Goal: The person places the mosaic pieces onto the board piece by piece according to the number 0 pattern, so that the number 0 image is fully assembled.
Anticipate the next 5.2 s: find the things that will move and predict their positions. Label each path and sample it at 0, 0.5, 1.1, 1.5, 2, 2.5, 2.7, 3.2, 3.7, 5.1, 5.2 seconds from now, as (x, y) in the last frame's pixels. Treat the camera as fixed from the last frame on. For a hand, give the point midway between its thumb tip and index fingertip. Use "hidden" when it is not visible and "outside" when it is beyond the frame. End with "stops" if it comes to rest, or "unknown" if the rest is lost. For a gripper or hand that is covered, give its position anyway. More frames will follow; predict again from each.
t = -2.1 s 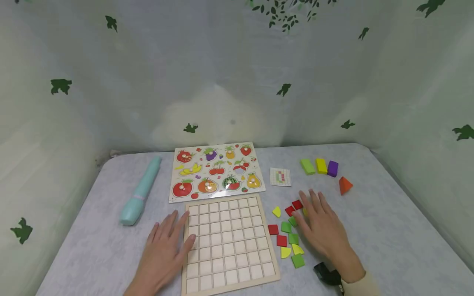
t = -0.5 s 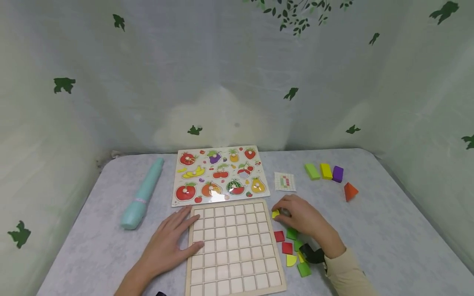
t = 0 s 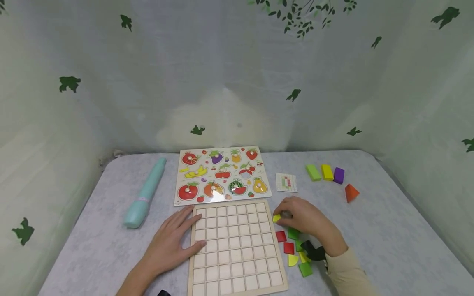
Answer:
yellow quarter-circle mosaic tile: (277, 218) (253, 211) (222, 220) stops
red square mosaic tile: (297, 217) (297, 217) (297, 217) (297, 217) (297, 217) (297, 217) (297, 217) (297, 217) (289, 211) (233, 220) (233, 220)
right hand: (269, 219) (245, 215) (215, 222) (215, 222) (233, 222) (263, 212) (275, 210) (287, 217) (280, 213) (225, 221) (225, 221)

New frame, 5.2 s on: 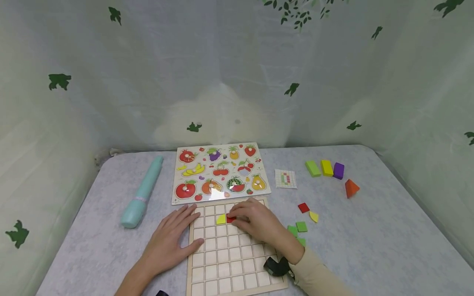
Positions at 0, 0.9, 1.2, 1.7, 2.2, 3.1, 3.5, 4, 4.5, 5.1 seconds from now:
yellow quarter-circle mosaic tile: (313, 217) (313, 217) (313, 217) (314, 215) (309, 204) (309, 204) (294, 202) (264, 207) (243, 215) (241, 217)
right hand: (223, 220) (266, 207) (286, 204) (304, 213) (302, 205) (299, 207) (285, 204) (256, 209) (235, 216) (233, 217)

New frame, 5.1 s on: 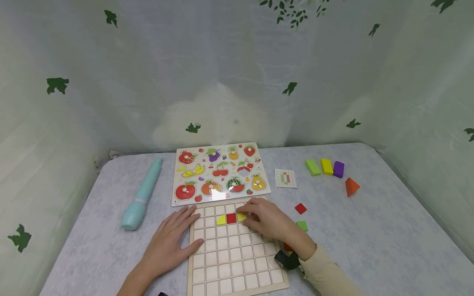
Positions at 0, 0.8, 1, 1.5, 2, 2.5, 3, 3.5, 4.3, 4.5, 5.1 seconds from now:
red square mosaic tile: (301, 208) (301, 208) (301, 208) (302, 205) (283, 203) (253, 220) (242, 228) stops
right hand: (233, 217) (280, 205) (287, 207) (294, 208) (276, 206) (245, 220) (237, 230) (241, 229) (270, 232) stops

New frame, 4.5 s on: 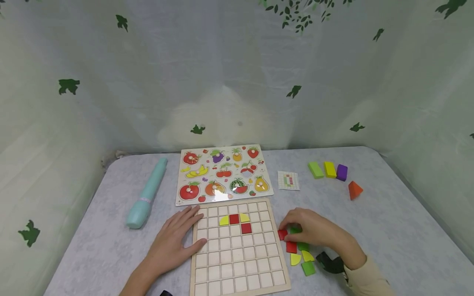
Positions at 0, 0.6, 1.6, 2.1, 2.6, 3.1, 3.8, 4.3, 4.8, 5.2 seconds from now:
red square mosaic tile: (283, 234) (282, 230) (247, 240) stops
red square mosaic tile: (291, 247) (291, 247) (291, 247) (291, 247) (291, 247) (290, 244) (273, 242) (250, 252) stops
right hand: (274, 236) (272, 234) (239, 243) (243, 243) (269, 241) (280, 246) (262, 244) (241, 254) stops

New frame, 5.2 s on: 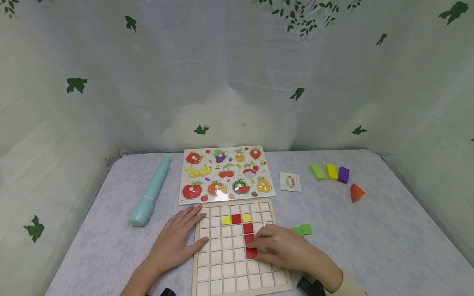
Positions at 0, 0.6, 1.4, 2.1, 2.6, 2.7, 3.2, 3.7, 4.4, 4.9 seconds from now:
yellow quarter-circle mosaic tile: hidden (295, 259) (286, 255) (253, 267) stops
green square mosaic tile: (298, 230) (298, 230) (298, 230) (298, 230) (298, 230) (298, 230) (298, 230) (298, 232) (266, 246) (243, 265)
right hand: (245, 254) (277, 255) (275, 257) (242, 269) (248, 263) (254, 259) (284, 237) (287, 234) (254, 249) (230, 268)

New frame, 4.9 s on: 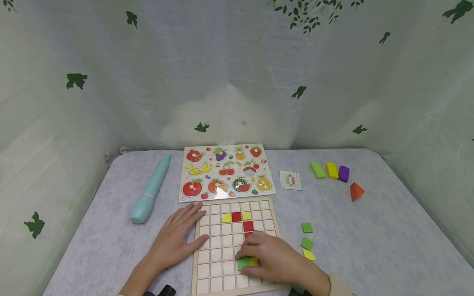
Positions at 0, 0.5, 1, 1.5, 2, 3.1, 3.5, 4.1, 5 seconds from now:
yellow quarter-circle mosaic tile: (308, 255) (308, 255) (308, 255) (308, 255) (303, 256) (293, 252) (271, 248) (230, 264) (230, 266)
right hand: (231, 266) (239, 264) (272, 252) (297, 255) (295, 256) (283, 254) (261, 250) (221, 266) (243, 259)

